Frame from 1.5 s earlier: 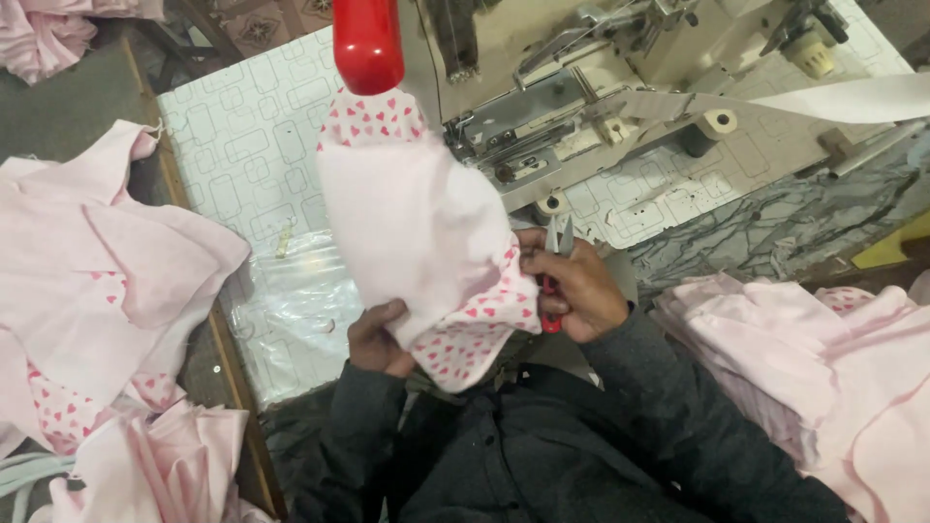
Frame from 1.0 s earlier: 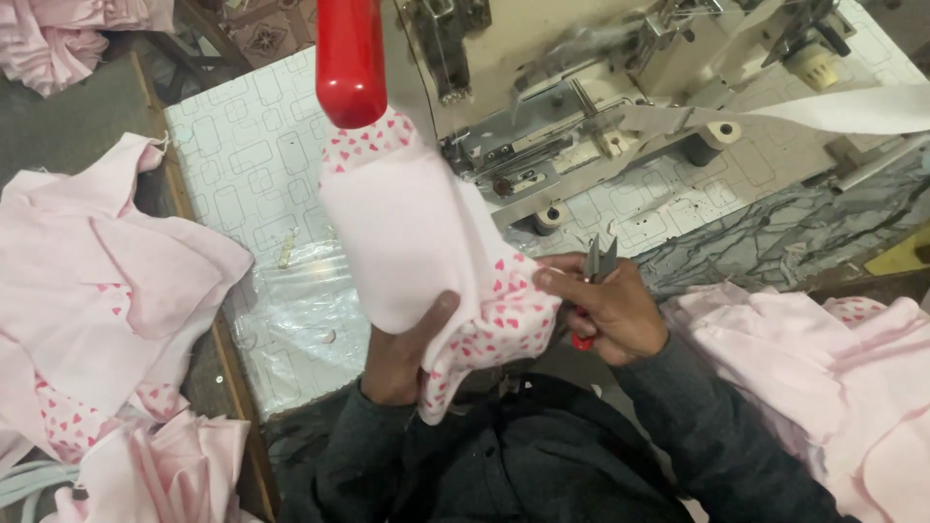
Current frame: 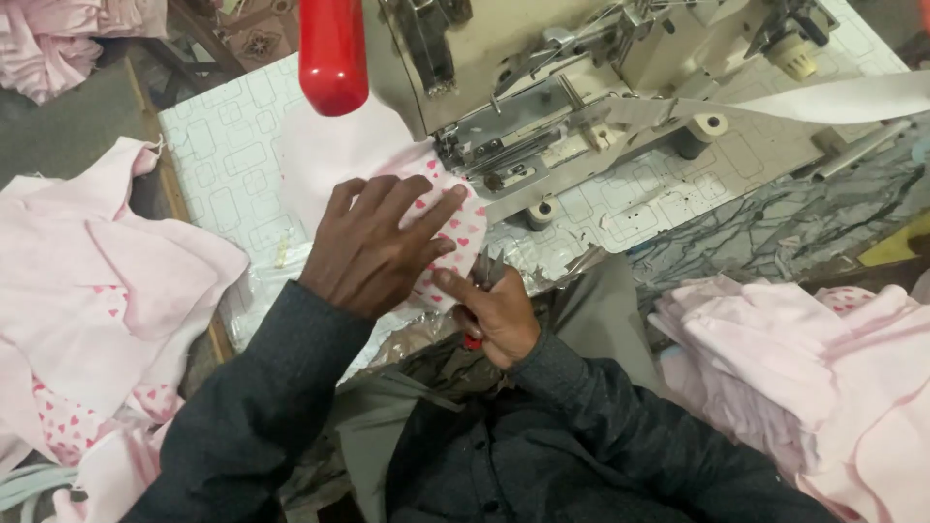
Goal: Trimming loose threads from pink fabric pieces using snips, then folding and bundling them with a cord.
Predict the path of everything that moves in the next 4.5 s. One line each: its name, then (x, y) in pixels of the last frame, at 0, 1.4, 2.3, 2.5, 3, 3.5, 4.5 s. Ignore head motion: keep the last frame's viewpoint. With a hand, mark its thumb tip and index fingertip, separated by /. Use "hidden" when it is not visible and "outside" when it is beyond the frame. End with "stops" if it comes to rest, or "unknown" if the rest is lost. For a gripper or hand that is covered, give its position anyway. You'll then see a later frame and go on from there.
red-handled thread snips: (480, 291) (498, 243) (450, 349) (461, 342) (538, 340) (490, 344) (444, 282)
pink fabric piece with heart-print panels: (381, 182) (384, 193) (334, 162) (334, 162) (367, 165) (317, 240) (328, 314)
left hand: (447, 237)/(454, 193) (394, 195)/(406, 166) (96, 312)/(78, 259) (126, 235)/(125, 210) (316, 164)/(291, 151) (249, 318)/(196, 298) (224, 412)/(239, 383)
right hand: (431, 270)/(446, 281) (445, 228)/(451, 233) (423, 361)/(413, 364) (434, 355)/(427, 363) (506, 349)/(497, 356) (460, 355)/(452, 361) (394, 282)/(403, 270)

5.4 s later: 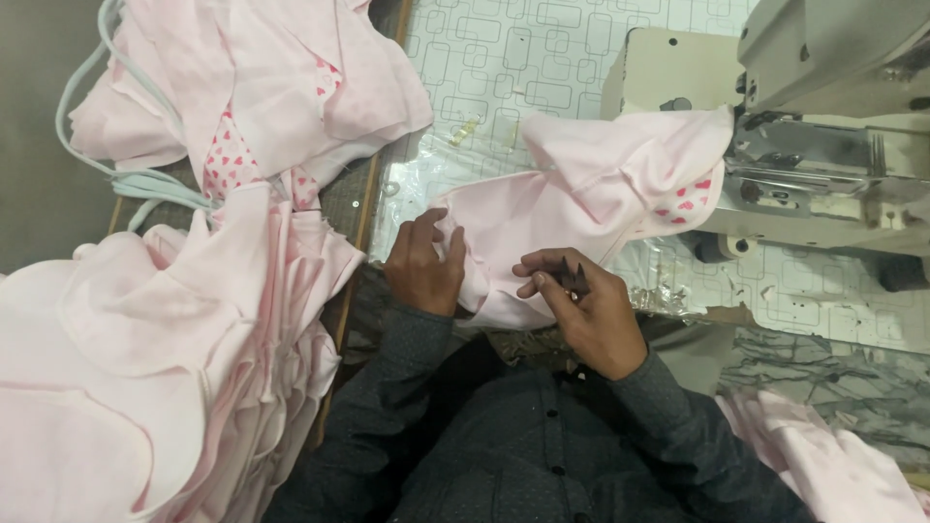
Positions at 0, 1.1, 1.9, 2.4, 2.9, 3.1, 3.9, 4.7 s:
red-handled thread snips: (573, 280) (473, 241) (468, 238) (672, 247) (794, 299) (812, 311) (744, 308) (715, 320)
pink fabric piece with heart-print panels: (574, 203) (585, 190) (585, 191) (582, 195) (582, 195) (582, 195) (578, 130) (683, 34)
left hand: (455, 228)/(441, 211) (423, 220)/(427, 226) (421, 241)/(424, 250) (564, 348)/(557, 343) (619, 387)/(619, 385) (609, 315)/(573, 243) (517, 82)/(519, 88) (305, 46)/(318, 29)
right hand: (539, 274)/(522, 259) (457, 243)/(462, 216) (462, 239)/(460, 224) (640, 244)/(691, 219) (768, 291)/(812, 282) (789, 305)/(834, 294) (729, 311)/(747, 290) (680, 311)/(677, 315)

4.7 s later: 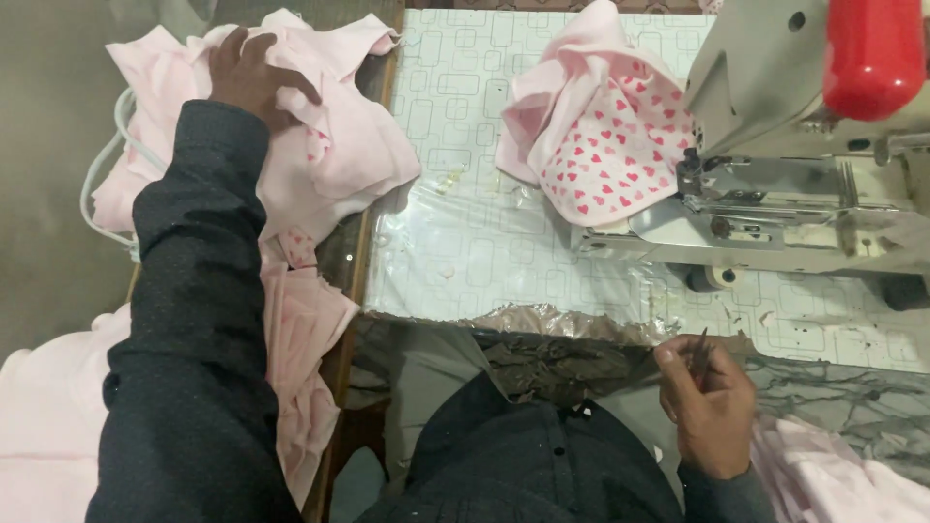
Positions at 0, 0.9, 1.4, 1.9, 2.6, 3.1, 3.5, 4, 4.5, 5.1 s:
red-handled thread snips: (699, 359) outside (746, 317) (736, 295) (746, 285) (745, 281) (730, 285) (731, 290) (669, 319) (650, 304)
pink fabric piece with heart-print panels: (269, 131) (686, 323) (573, 292) (601, 260) (605, 261) (580, 232) (535, 221) (536, 222) (579, 233) (590, 241)
left hand: (299, 117)/(309, 102) (589, 204)/(588, 190) (665, 186)/(654, 176) (674, 214)/(684, 195) (676, 189)/(686, 168) (560, 244)/(502, 188) (406, 214)/(421, 168) (422, 215)/(444, 174) (656, 221)/(687, 216) (650, 281)/(732, 223)
right hand: (664, 351)/(662, 355) (826, 271)/(881, 274) (699, 308)/(698, 309) (699, 281)/(693, 282) (710, 260)/(701, 266) (713, 261)/(705, 267) (695, 266)/(695, 266) (694, 267)/(699, 270) (644, 278)/(640, 288) (612, 280)/(616, 299)

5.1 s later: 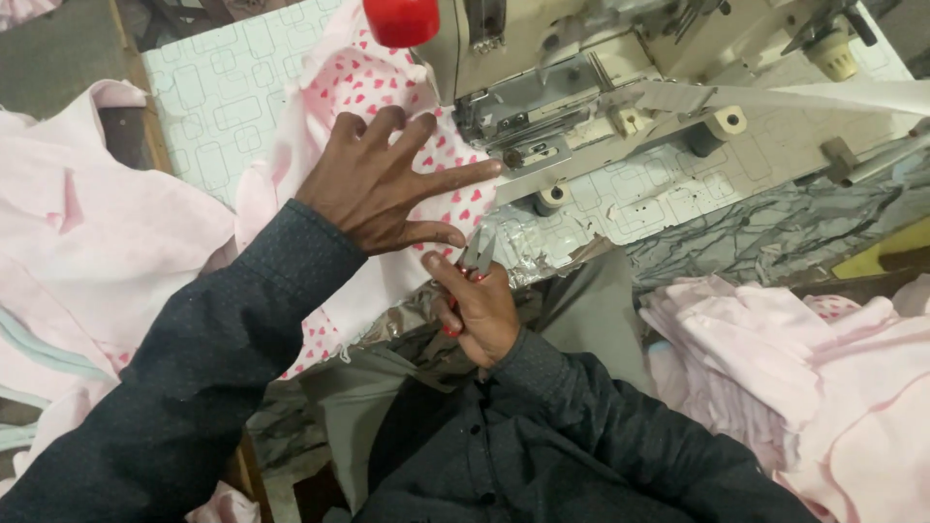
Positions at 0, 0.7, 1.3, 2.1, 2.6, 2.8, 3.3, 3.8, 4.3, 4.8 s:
red-handled thread snips: (474, 264) (545, 230) (541, 234) (488, 301) (371, 358) (363, 355) (352, 348) (366, 340) (376, 342) (375, 341)
pink fabric piece with heart-print panels: (346, 73) (360, 66) (295, 110) (191, 324) (181, 329) (176, 335) (168, 337) (164, 348) (177, 347) (184, 350)
pink fabric piece with heart-print panels: (385, 232) (418, 242) (406, 218) (396, 234) (364, 229) stops
left hand: (459, 245)/(495, 161) (342, 131)/(375, 83) (245, 99)/(238, 92) (300, 340)/(341, 323) (325, 338)/(318, 329) (323, 344)/(317, 337) (322, 350)/(314, 340) (319, 351)/(316, 336) (339, 359)/(335, 342) (341, 359)/(338, 342)
right hand: (430, 258)/(442, 274) (497, 231)/(498, 211) (499, 242)/(496, 224) (481, 324)/(478, 284) (365, 340)/(358, 349) (349, 334)/(344, 348) (340, 330)/(342, 342) (341, 356)/(323, 324) (338, 373)/(325, 344) (340, 376)/(334, 349)

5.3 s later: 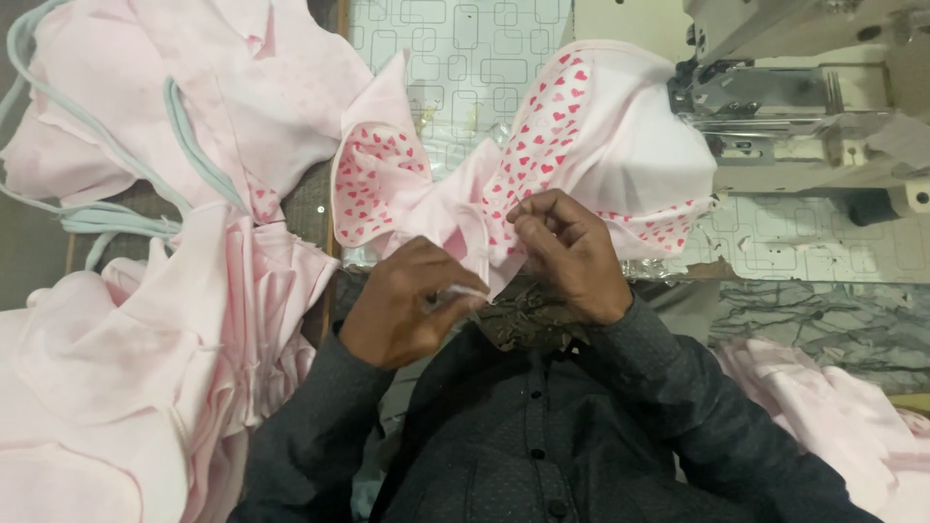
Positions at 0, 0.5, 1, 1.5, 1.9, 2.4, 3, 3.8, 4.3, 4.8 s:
red-handled thread snips: (549, 225) (376, 157) (339, 173) (394, 60) outside (424, 74) (376, 129) (309, 269) (263, 367) (250, 348)
pink fabric piece with heart-print panels: (407, 196) (402, 238) (381, 248) (387, 248) (371, 195) (400, 219) (401, 232) outside (24, 472) (11, 467)
stack of pink fabric pieces: (153, 378) (153, 378) (153, 378) (153, 378) (153, 378) (153, 378) (153, 378) (153, 378) (153, 378) (66, 495)
left hand: (484, 295)/(491, 286) (435, 342)/(423, 318) (413, 294)/(365, 270) (359, 253)/(322, 242) (281, 260)/(261, 264) (335, 328)/(350, 316) (352, 316)/(320, 297) unknown
right hand: (516, 222)/(510, 211) (359, 186)/(369, 172) (299, 235)/(247, 186) (341, 175)/(280, 148) (425, 9)/outside (449, 75)/(419, 90) (401, 149)/(395, 143) outside (287, 349)/(168, 366) (244, 309)/(167, 363)

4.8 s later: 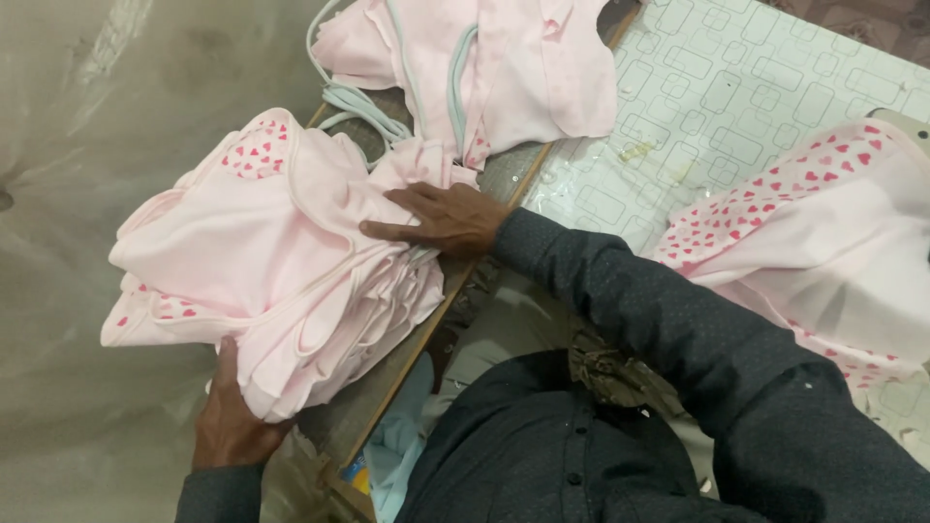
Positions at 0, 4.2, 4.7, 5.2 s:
stack of pink fabric pieces: (283, 276) hidden hidden outside

